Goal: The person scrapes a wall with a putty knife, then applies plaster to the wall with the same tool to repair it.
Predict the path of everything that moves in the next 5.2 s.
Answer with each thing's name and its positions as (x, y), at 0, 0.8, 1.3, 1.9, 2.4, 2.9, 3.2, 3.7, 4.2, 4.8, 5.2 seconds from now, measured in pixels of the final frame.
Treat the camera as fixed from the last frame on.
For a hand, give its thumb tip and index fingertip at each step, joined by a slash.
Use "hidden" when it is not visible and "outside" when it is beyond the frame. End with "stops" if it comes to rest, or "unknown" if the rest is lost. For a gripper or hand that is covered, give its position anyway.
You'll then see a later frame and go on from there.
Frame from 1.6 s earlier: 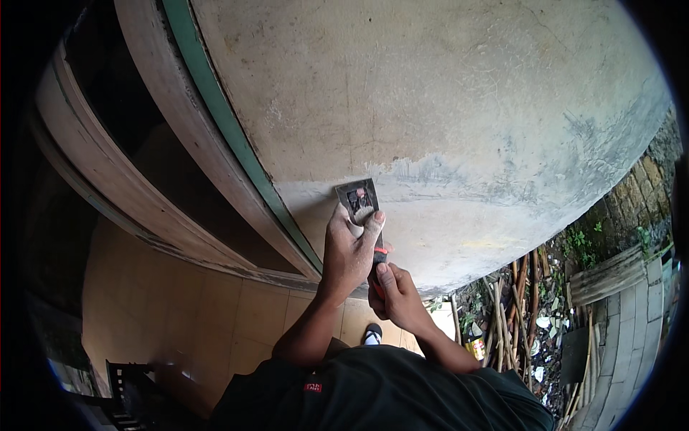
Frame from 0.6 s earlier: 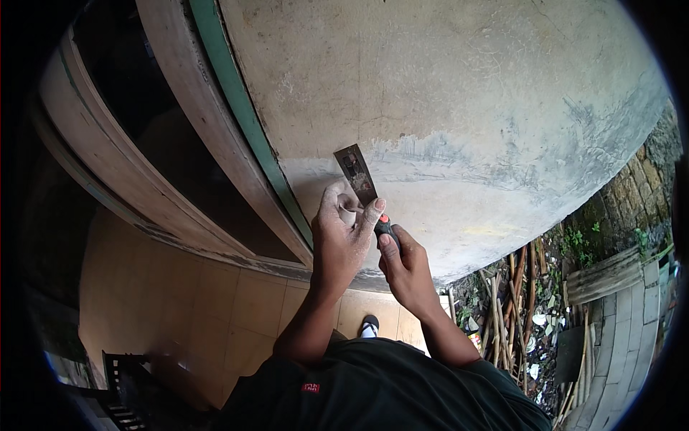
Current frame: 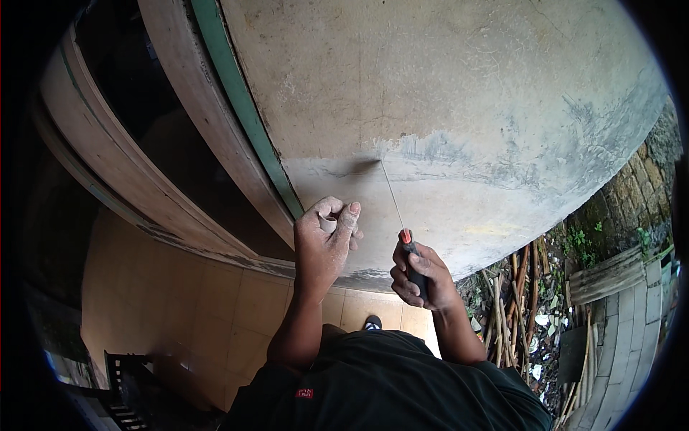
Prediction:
putty knife with black and red handle: (403, 227) (387, 232) (396, 220) (378, 199) (395, 203) (398, 206) (398, 205) (398, 203) (415, 190) (414, 185) (410, 210)
folded piece of sandpaper: (328, 224) (360, 231) (356, 199) (355, 213) (386, 223) (389, 227) (389, 224) (387, 222) (407, 212) (405, 212) (380, 221)
left hand: (357, 203)/(353, 220) (385, 216)/(375, 208) (377, 179)/(382, 191) (382, 187)/(356, 174) (401, 203)/(378, 171) (405, 207)/(382, 176) (406, 205)/(383, 171) (403, 202)/(383, 171) (425, 187)/(396, 155) (427, 185)/(399, 161) (396, 192)/(365, 173)
right hand: (411, 251)/(402, 263) (390, 259)/(385, 266) (409, 264)/(408, 227) (396, 250)/(395, 215) (410, 261)/(410, 222) (415, 264)/(413, 226) (412, 260)/(415, 217) (407, 261)/(413, 218) (433, 248)/(434, 205) (440, 256)/(434, 214) (421, 249)/(416, 219)

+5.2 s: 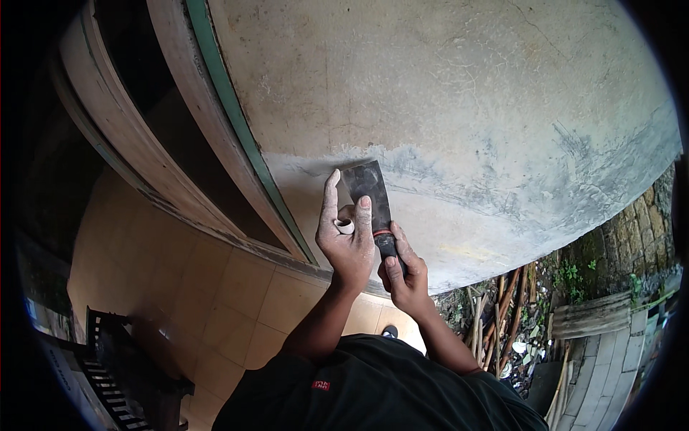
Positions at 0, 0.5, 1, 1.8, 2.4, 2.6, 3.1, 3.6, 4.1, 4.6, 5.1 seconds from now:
putty knife with black and red handle: (379, 219) (362, 211) (363, 213) (361, 217) (364, 214) (364, 219) (371, 209) (370, 216) (369, 219) (370, 208) (369, 212)
folded piece of sandpaper: (344, 225) (336, 203) (336, 201) (338, 203) (342, 198) (340, 206) (343, 193) (344, 202) (343, 204) (340, 192) (344, 197)
left hand: (365, 199)/(338, 176) (361, 182)/(361, 194) (363, 180)/(358, 199) (372, 192)/(363, 194) (374, 186)/(365, 191) (372, 191)/(364, 198) (379, 173)/(372, 184) (374, 182)/(369, 191) (372, 184)/(367, 198) (371, 173)/(368, 185) (372, 179)/(368, 191)
right hand: (386, 259)/(387, 228) (359, 255)/(368, 221) (352, 256)/(368, 223) (348, 259)/(368, 227) (348, 257)/(367, 226) (352, 260)/(370, 227) (361, 253)/(378, 218) (362, 260)/(373, 227) (361, 264)/(373, 234) (364, 253)/(377, 218) (360, 258)/(373, 224)

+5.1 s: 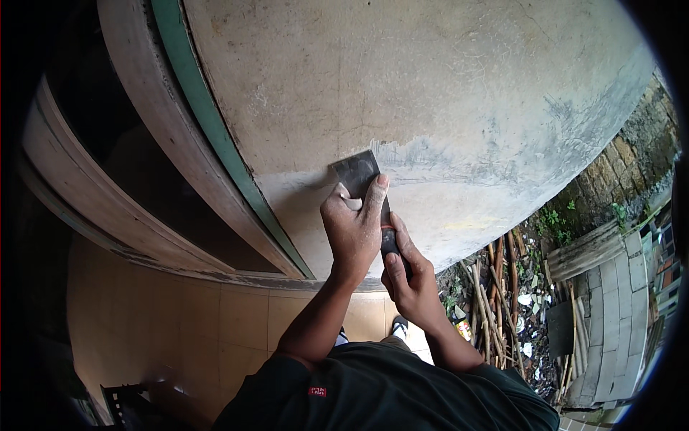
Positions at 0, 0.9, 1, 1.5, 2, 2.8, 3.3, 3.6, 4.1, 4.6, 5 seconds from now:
putty knife with black and red handle: (383, 211) (378, 220) (374, 208) (370, 229) (370, 216) (370, 208) (373, 211) (367, 209) (370, 208) (366, 214) (421, 202)
folded piece of sandpaper: (354, 203) (348, 212) (342, 199) (342, 220) (336, 208) (336, 207) (339, 213) (332, 212) (336, 211) (338, 237) (339, 257)
left hand: (381, 177)/(376, 190) (374, 179)/(369, 197) (371, 172)/(365, 192) (365, 193)/(363, 212) (357, 180)/(361, 219) (344, 177)/(366, 211) (346, 183)/(364, 211) (337, 181)/(360, 207) (341, 180)/(363, 208) (338, 185)/(359, 210) (315, 229)/(309, 235)
right hand: (385, 259)/(387, 222) (382, 261)/(384, 224) (379, 255)/(382, 216) (378, 271)/(379, 234) (382, 257)/(381, 218) (403, 250)/(390, 209) (408, 257)/(388, 218) (410, 249)/(390, 213) (408, 251)/(386, 214) (400, 255)/(379, 218) (443, 228)/(433, 204)

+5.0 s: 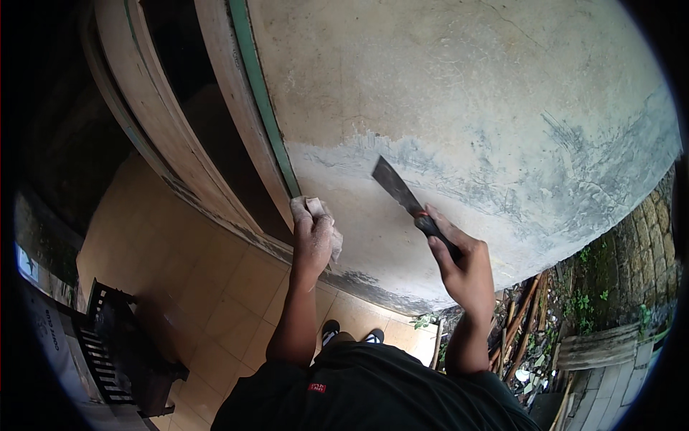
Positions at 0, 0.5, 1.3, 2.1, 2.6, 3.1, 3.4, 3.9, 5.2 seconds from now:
putty knife with black and red handle: (412, 206) (454, 258) (458, 315) (426, 327) (447, 312) (453, 308) (459, 306) (451, 307) (449, 318)
folded piece of sandpaper: (332, 233) (357, 150) (391, 136) (382, 157) (390, 155) (334, 135) (327, 132) (397, 162) (434, 187)
left hand: (320, 201)/(314, 204) (416, 164)/(418, 145) (384, 150)/(390, 133) (380, 171)/(369, 162) (389, 168)/(385, 160) (324, 132)/(322, 137) (321, 128)/(319, 131) (383, 151)/(376, 151) (427, 179)/(422, 178)
right hand: (427, 237)/(425, 212) (464, 287)/(467, 263) (459, 346)/(470, 323) (433, 349)/(437, 337) (456, 333)/(458, 319) (463, 329)/(463, 318) (470, 327)/(469, 315) (463, 324)/(460, 314) (458, 337)/(458, 325)

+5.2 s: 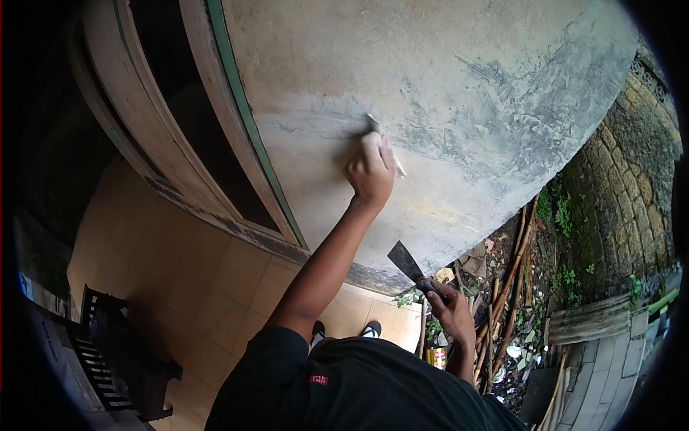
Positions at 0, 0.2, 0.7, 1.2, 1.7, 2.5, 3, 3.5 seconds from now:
putty knife with black and red handle: (418, 277) (426, 280) (426, 282) (440, 294) (388, 277) (345, 178) (377, 203) (354, 156)
folded piece of sandpaper: (386, 145) (289, 125) (479, 128) (304, 156) (269, 245) (261, 245) (287, 185) (318, 183)
left hand: (380, 138)/(376, 138) (279, 117)/(272, 124) (480, 137)/(477, 130) (295, 146)/(287, 147) (265, 233)/(266, 235) (262, 213)/(262, 229) (285, 169)/(292, 148) (327, 150)/(330, 162)
right hand: (429, 295)/(429, 285) (436, 298)/(436, 289) (436, 303)/(436, 291) (445, 320)/(450, 307) (395, 302)/(401, 290) (357, 195)/(362, 183) (392, 234)/(396, 211) (376, 186)/(374, 164)

